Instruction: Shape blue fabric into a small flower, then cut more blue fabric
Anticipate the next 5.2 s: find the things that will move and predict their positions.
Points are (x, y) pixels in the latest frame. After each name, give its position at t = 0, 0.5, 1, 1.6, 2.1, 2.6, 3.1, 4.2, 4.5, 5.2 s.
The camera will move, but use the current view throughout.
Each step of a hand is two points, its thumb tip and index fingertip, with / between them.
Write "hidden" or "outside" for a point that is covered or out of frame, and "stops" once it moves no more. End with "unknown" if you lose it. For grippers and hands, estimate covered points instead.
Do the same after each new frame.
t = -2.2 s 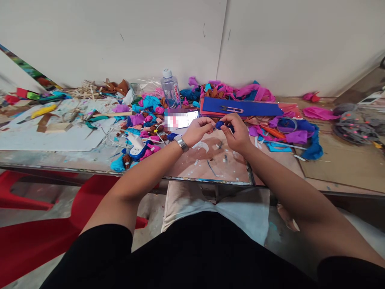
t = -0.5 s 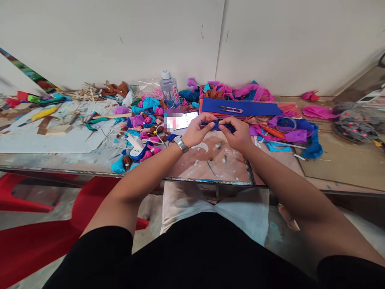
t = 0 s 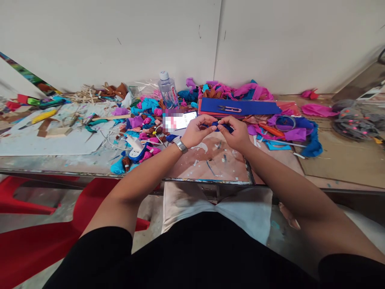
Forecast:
left hand: (219, 128)/(216, 122) (216, 124)/(215, 120) (216, 124)/(216, 120) (216, 126)/(215, 121) (215, 125)/(215, 121) (217, 128)/(216, 122) (215, 124)/(214, 120) (214, 120)/(210, 128) stops
right hand: (218, 126)/(219, 125) (217, 128)/(217, 125) (219, 126)/(219, 126) (219, 126)/(220, 126) (217, 127)/(218, 125) (217, 127)/(219, 126) (220, 125)/(219, 125) (221, 125)/(217, 118) stops

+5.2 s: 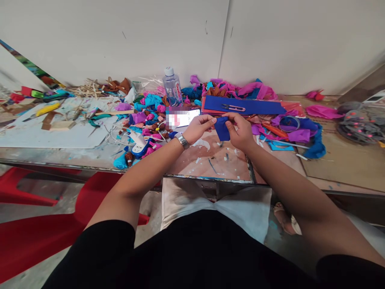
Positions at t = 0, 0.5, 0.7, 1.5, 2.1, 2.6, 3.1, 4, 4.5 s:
left hand: (219, 119)/(214, 125) (222, 128)/(218, 121) (221, 127)/(218, 116) (221, 126)/(218, 122) (220, 124)/(219, 122) (219, 123)/(218, 121) (220, 125)/(218, 115) (221, 123)/(213, 124) (221, 126)/(217, 118)
right hand: (227, 122)/(222, 117) (221, 127)/(216, 120) (221, 127)/(216, 120) (221, 125)/(221, 125) (221, 126)/(221, 127) (221, 125)/(222, 126) (221, 128)/(216, 121) (224, 124)/(221, 119) (220, 127)/(219, 120)

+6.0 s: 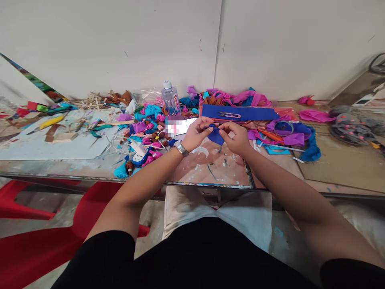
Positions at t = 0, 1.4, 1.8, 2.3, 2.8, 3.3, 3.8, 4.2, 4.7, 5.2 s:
left hand: (215, 129)/(212, 123) (214, 127)/(217, 126) (209, 121)/(211, 122) (210, 123)/(214, 120) (211, 123)/(216, 120) (212, 126)/(217, 122) (214, 133)/(219, 124) (214, 136)/(220, 124) (216, 137)/(220, 125) (218, 141)/(220, 127)
right hand: (219, 131)/(219, 130) (218, 131)/(218, 131) (213, 139)/(219, 136) (216, 135)/(219, 136) (215, 139)/(219, 140) (218, 136)/(219, 133) (216, 133)/(218, 134) (215, 135)/(214, 130) (214, 139)/(209, 134) (217, 133)/(217, 129)

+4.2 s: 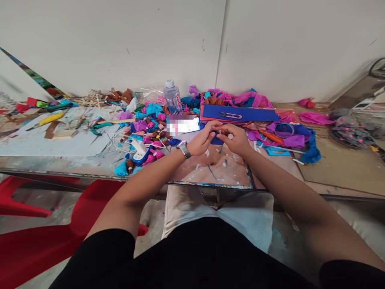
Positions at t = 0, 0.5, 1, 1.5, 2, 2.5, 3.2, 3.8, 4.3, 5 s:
small blue fabric piece: (217, 140) (215, 143) (214, 135) (215, 135) (216, 134) stops
left hand: (216, 136)/(222, 124) (218, 137)/(222, 125) (220, 141)/(222, 127) (219, 143)/(220, 129) (221, 138)/(220, 130) (219, 137)/(217, 126) (217, 134)/(215, 126) (218, 133)/(215, 125) (217, 132)/(213, 125) (217, 132)/(216, 127)

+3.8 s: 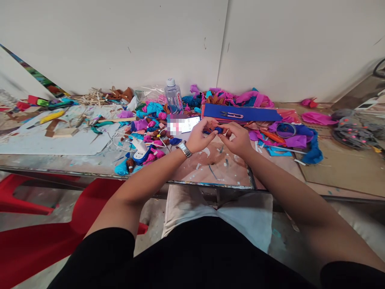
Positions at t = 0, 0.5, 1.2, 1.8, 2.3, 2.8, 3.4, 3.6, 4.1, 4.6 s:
left hand: (219, 132)/(216, 125) (218, 131)/(214, 124) (218, 131)/(217, 126) (218, 130)/(218, 127) (218, 132)/(217, 126) (219, 137)/(219, 124) (224, 139)/(219, 138) (224, 140)/(217, 140) (225, 141)/(217, 143) (224, 138)/(214, 144)

